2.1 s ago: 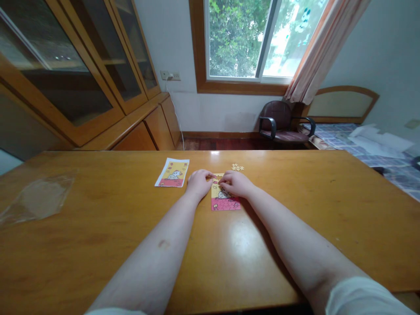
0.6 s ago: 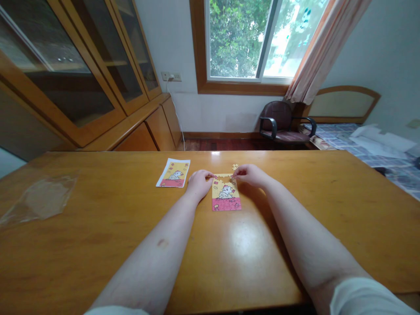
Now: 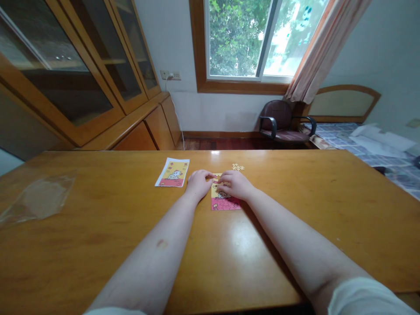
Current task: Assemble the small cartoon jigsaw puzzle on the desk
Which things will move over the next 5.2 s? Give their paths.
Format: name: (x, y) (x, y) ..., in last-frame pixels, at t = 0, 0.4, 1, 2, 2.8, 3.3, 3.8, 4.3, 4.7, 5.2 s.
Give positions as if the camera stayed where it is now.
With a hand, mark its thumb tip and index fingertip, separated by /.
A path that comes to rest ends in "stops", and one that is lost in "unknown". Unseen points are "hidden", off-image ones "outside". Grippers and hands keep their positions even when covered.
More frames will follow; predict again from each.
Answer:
small yellow jigsaw piece: (241, 168) (241, 168) (241, 168) (241, 168) (241, 168) (239, 169) (238, 170) (223, 175) (221, 177) (222, 179)
left hand: (211, 179)/(214, 178) (212, 179)/(214, 178) (212, 179)/(214, 178) (212, 178)/(214, 178) (214, 183)/(215, 175) (215, 181)/(215, 177) (214, 179)/(214, 177) (219, 179)/(222, 175) (218, 178)/(219, 174) (214, 178)/(216, 175)
right hand: (217, 187)/(216, 185) (218, 186)/(218, 186) (218, 189)/(218, 186) (217, 189)/(217, 178) (240, 169)/(239, 166) (238, 171)/(238, 170) (239, 172)/(238, 170) (223, 178)/(223, 175) (224, 177)/(224, 174) (225, 178)/(223, 179)

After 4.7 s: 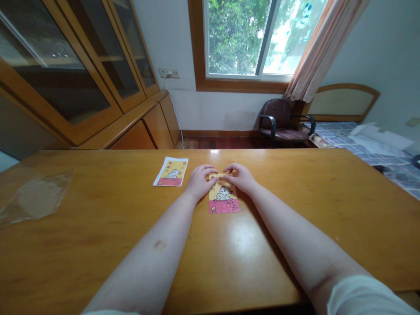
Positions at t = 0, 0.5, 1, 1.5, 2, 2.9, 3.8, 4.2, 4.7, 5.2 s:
small yellow jigsaw piece: hidden hidden hidden hidden (233, 168) (235, 169) (235, 171) (235, 171) (226, 178) (227, 178)
left hand: (217, 177)/(218, 173) (213, 178)/(215, 174) (214, 180)/(215, 178) (214, 180)/(218, 179) (216, 182)/(220, 179) (223, 191)/(221, 176) stops
right hand: (223, 176)/(223, 173) (224, 177)/(221, 178) (222, 179)/(221, 180) (226, 176)/(224, 178) (238, 167)/(233, 167) (237, 168)/(234, 165) (237, 170)/(237, 170) (238, 170)/(239, 171) (227, 180)/(228, 181) (227, 179)/(228, 180)

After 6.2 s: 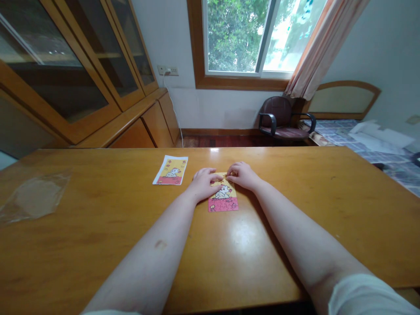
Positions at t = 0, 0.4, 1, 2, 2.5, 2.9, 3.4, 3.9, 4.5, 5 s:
small yellow jigsaw piece: hidden (234, 168) (233, 172) (223, 175) (224, 175) (223, 176) (223, 176) (223, 176) (225, 177) hidden
right hand: (228, 178)/(228, 177) (236, 168)/(235, 168) (234, 173)/(235, 172) (225, 176)/(223, 175) (228, 177)/(225, 177) (226, 177)/(224, 177) (225, 177)/(224, 175) (225, 177)/(224, 177) (230, 175)/(226, 177) (240, 169)/(240, 169)

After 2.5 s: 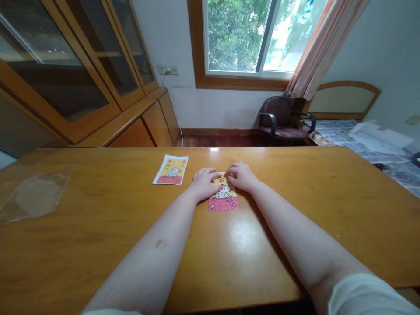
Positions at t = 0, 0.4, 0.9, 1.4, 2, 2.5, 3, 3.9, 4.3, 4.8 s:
small yellow jigsaw piece: hidden hidden hidden hidden hidden (241, 167) (242, 166) (222, 174) stops
right hand: (229, 176)/(225, 177) (226, 177)/(224, 177) (225, 177)/(224, 175) (225, 177)/(224, 177) (231, 175)/(227, 177) (240, 169)/(241, 169) (243, 167)/(243, 167) (226, 177)/(223, 177) stops

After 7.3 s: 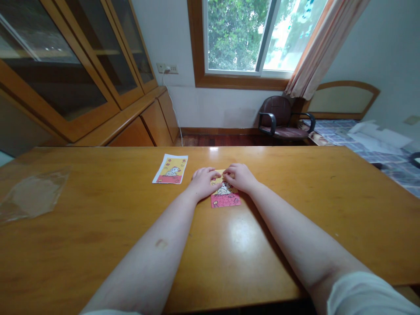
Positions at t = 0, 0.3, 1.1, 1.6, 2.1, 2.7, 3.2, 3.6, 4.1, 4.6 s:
left hand: (222, 184)/(221, 177) (221, 183)/(221, 177) (222, 181)/(220, 175) (219, 180)/(220, 178) (219, 181)/(221, 180) (223, 183)/(222, 178) (223, 185)/(218, 169) (224, 184)/(219, 169) (221, 180)/(214, 164) (205, 194)/(196, 176)
right hand: (225, 175)/(224, 176) (224, 177)/(224, 178) (227, 176)/(226, 176) (227, 177)/(226, 177) (228, 177)/(226, 177) (228, 178)/(226, 177) (222, 182)/(222, 167) (222, 181)/(222, 167) (230, 172)/(234, 158) (240, 190)/(248, 171)

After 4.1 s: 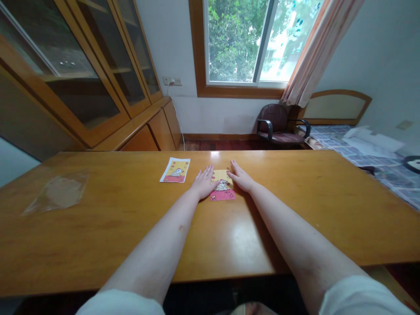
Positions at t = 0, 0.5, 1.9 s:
left hand: (219, 180)/(213, 166) (204, 192)/(197, 176) (208, 191)/(199, 178)
right hand: (227, 173)/(231, 161) (236, 189)/(243, 172) (236, 187)/(244, 172)

